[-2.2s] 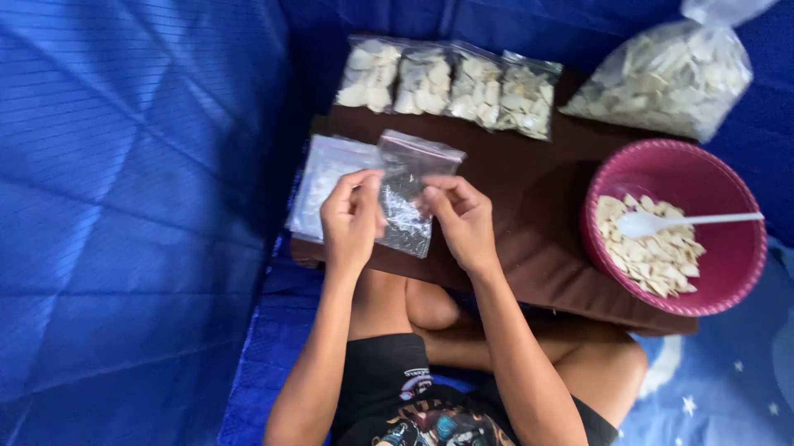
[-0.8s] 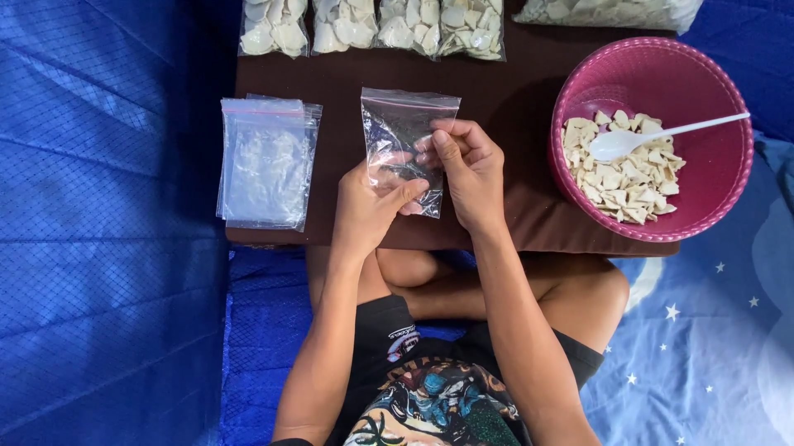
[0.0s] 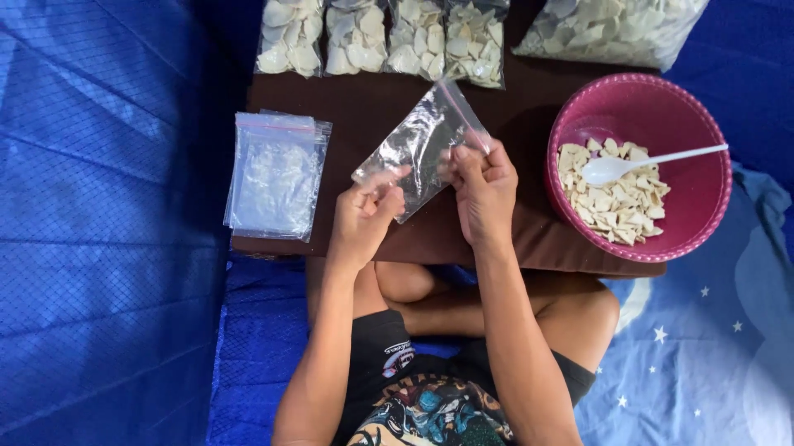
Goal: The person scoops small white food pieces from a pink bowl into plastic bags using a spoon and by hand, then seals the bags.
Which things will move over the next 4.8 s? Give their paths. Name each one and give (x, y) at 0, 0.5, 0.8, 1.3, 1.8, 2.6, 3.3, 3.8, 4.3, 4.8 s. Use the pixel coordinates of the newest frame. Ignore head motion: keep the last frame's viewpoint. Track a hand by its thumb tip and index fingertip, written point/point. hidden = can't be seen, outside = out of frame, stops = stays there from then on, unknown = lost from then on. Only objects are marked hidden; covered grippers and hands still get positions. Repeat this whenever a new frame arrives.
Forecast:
small clear zip bag: (419, 149) (416, 158) (414, 164) (413, 166) (437, 205) (432, 187) (421, 203) (418, 205) (421, 221) (422, 230)
left hand: (404, 191)/(409, 172) (403, 182)/(391, 206) (391, 175)/(402, 203) (382, 170)/(404, 206) (326, 189)/(411, 174) (412, 189)/(415, 185) (436, 204)/(426, 200) (416, 189)/(419, 183) (419, 196)/(420, 191) (428, 213)/(418, 209)
right hand: (459, 148)/(466, 137) (454, 150)/(463, 142) (455, 149)/(462, 141) (457, 148)/(465, 142) (458, 166)/(461, 170) (462, 168)/(451, 162) (446, 180)/(442, 172) (447, 180)/(445, 167) (443, 192)/(440, 182) (449, 194)/(450, 167)

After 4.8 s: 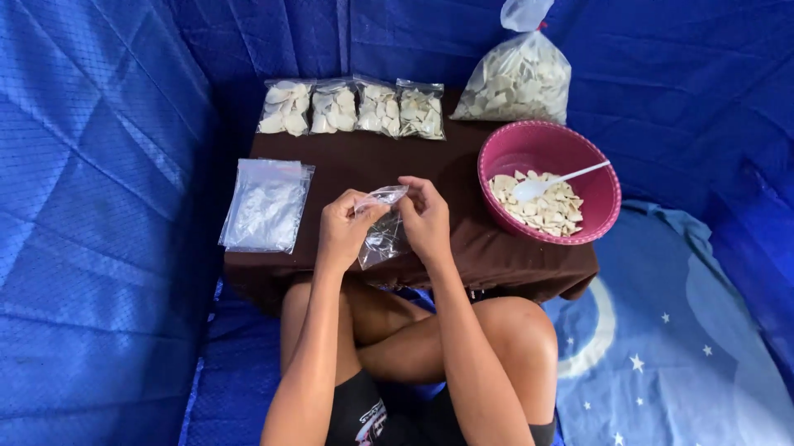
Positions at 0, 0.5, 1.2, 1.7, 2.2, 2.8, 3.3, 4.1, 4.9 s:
small clear zip bag: (383, 228) (373, 221) (390, 223) (394, 224) (361, 209) (360, 197) (362, 189) (382, 195) (380, 197)
left hand: (386, 210)/(379, 209) (387, 209)/(369, 192) (391, 239)/(394, 174) (384, 217)/(381, 193) (359, 204)/(357, 183) (313, 184)/(322, 181) (312, 180)/(318, 176) (379, 225)/(379, 161) (386, 224)/(393, 167)
right hand: (402, 200)/(400, 180) (390, 202)/(388, 189) (397, 196)/(401, 201) (402, 197)/(405, 201) (384, 204)/(385, 204) (405, 191)/(400, 200) (404, 194)/(399, 206) (405, 191)/(393, 194) (395, 205)/(386, 182)

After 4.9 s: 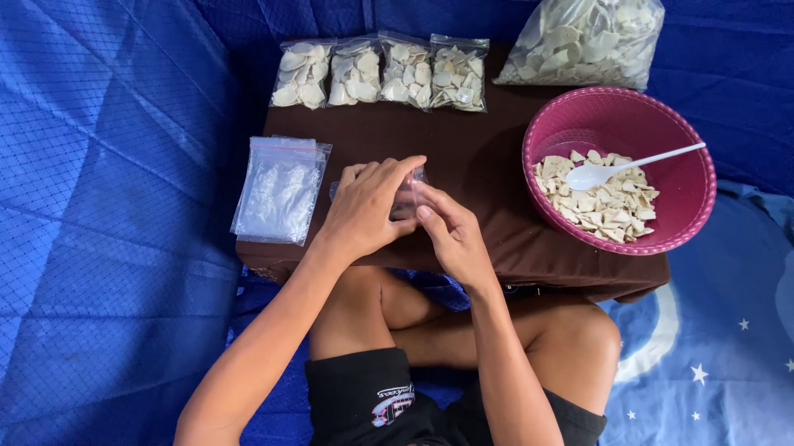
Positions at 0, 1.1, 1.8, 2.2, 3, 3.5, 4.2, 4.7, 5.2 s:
small clear zip bag: (404, 198) (464, 171) (490, 135) (492, 133) (490, 130) (491, 133) (490, 133) stops
white plastic spoon: (623, 167) (623, 167) (582, 176) (682, 191) (688, 205) (576, 179) (633, 177) (645, 154) (646, 170)
left hand: (412, 227)/(421, 161) (484, 187)/(475, 131) (500, 143)/(504, 95) (499, 146)/(507, 92) (497, 142)/(502, 89) (503, 143)/(502, 95) (499, 143)/(501, 96) (499, 140)/(502, 92) (498, 133)/(498, 84)
right hand: (422, 209)/(412, 181) (589, 236)/(586, 219) (598, 187)/(593, 198) (719, 201)/(707, 199) (727, 214)/(732, 219) (614, 186)/(586, 194) (637, 205)/(631, 184) (666, 183)/(655, 166) (679, 199)/(655, 182)

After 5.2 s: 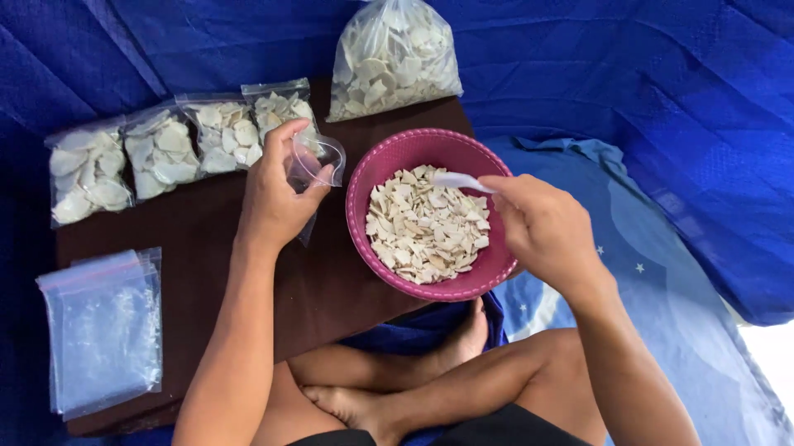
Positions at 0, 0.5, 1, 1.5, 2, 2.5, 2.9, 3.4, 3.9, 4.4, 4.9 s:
small clear zip bag: (313, 171) (323, 155) (350, 177) (352, 180) (349, 179) (356, 177) (354, 177) (355, 174) (353, 176) stops
white plastic spoon: (469, 182) (462, 179) (467, 195) (452, 238) (434, 206) (491, 276) (483, 223) (507, 193) (457, 210) (471, 182) (432, 210)
left hand: (327, 172)/(305, 123) (336, 165)/(316, 105) (371, 187)/(355, 132) (375, 190)/(358, 135) (370, 190)/(353, 134) (374, 191)/(358, 129) (374, 191)/(357, 130) (375, 188)/(357, 127) (374, 187)/(357, 131) stops
right hand: (505, 197)/(482, 185) (488, 197)/(472, 181) (496, 208)/(485, 208) (484, 240)/(476, 250) (470, 217)/(454, 216) (534, 274)/(524, 267) (513, 235)/(513, 242) (548, 212)/(543, 208) (504, 219)/(480, 222) (499, 184)/(487, 193) (477, 216)/(462, 226)

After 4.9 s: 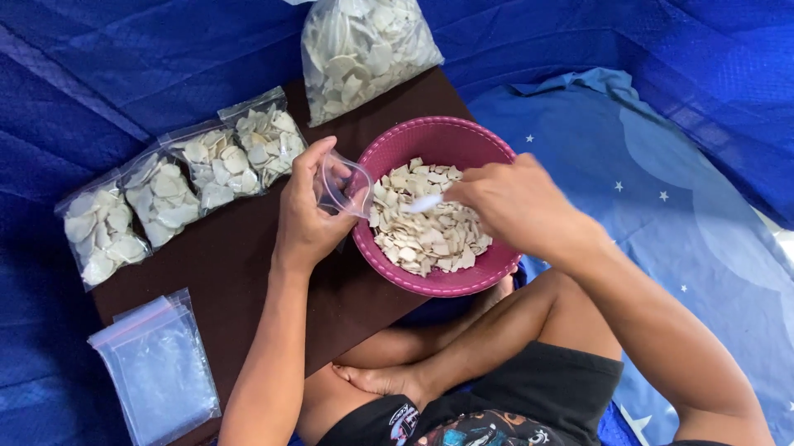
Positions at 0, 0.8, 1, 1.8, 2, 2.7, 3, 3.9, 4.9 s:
small clear zip bag: (341, 187) (341, 190) (341, 189) (341, 193) (342, 193) (343, 191) (344, 190) (342, 191) (327, 206)
white plastic spoon: (433, 199) (444, 188) (489, 216) (459, 207) (441, 236) (475, 203) (492, 201) (472, 202) (332, 198)
left hand: (366, 193)/(333, 141) (362, 196)/(329, 144) (364, 194)/(330, 144) (364, 199)/(329, 147) (366, 198)/(334, 149) (366, 196)/(333, 147) (366, 197)/(330, 145) (365, 194)/(332, 147) (366, 215)/(322, 152)
right hand: (481, 196)/(467, 210) (479, 179)/(478, 188) (525, 199)/(526, 212) (495, 213)/(482, 204) (466, 224)/(472, 237) (507, 196)/(506, 201) (525, 195)/(533, 204) (502, 192)/(504, 206) (363, 175)/(369, 181)

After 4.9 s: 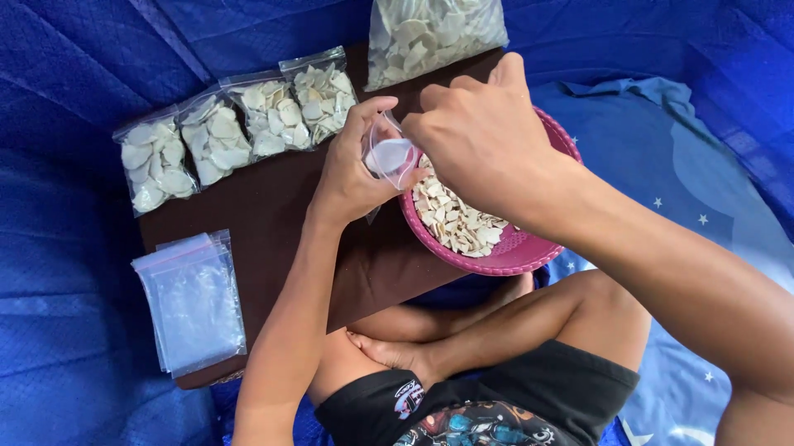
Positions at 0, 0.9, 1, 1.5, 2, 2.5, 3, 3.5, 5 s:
small clear zip bag: (386, 161) (408, 164) (408, 163) (403, 162) (390, 164) (390, 164) (400, 161) (401, 160) (390, 157)
white plastic spoon: (397, 152) (513, 172) (517, 171) (513, 159) (398, 173) (438, 141) (525, 181) (509, 188) (392, 134)
left hand: (421, 178)/(394, 104) (438, 186)/(415, 115) (438, 186)/(415, 115) (435, 194)/(409, 113) (421, 192)/(397, 111) (428, 188)/(398, 107) (435, 190)/(407, 113) (434, 188)/(408, 112) (427, 179)/(396, 104)
right hand: (432, 134)/(437, 141) (544, 167)/(540, 177) (548, 167)/(544, 177) (555, 160)/(543, 167) (436, 169)/(435, 169) (477, 130)/(471, 128) (560, 172)/(554, 180) (540, 184)/(533, 183) (429, 137)/(434, 125)

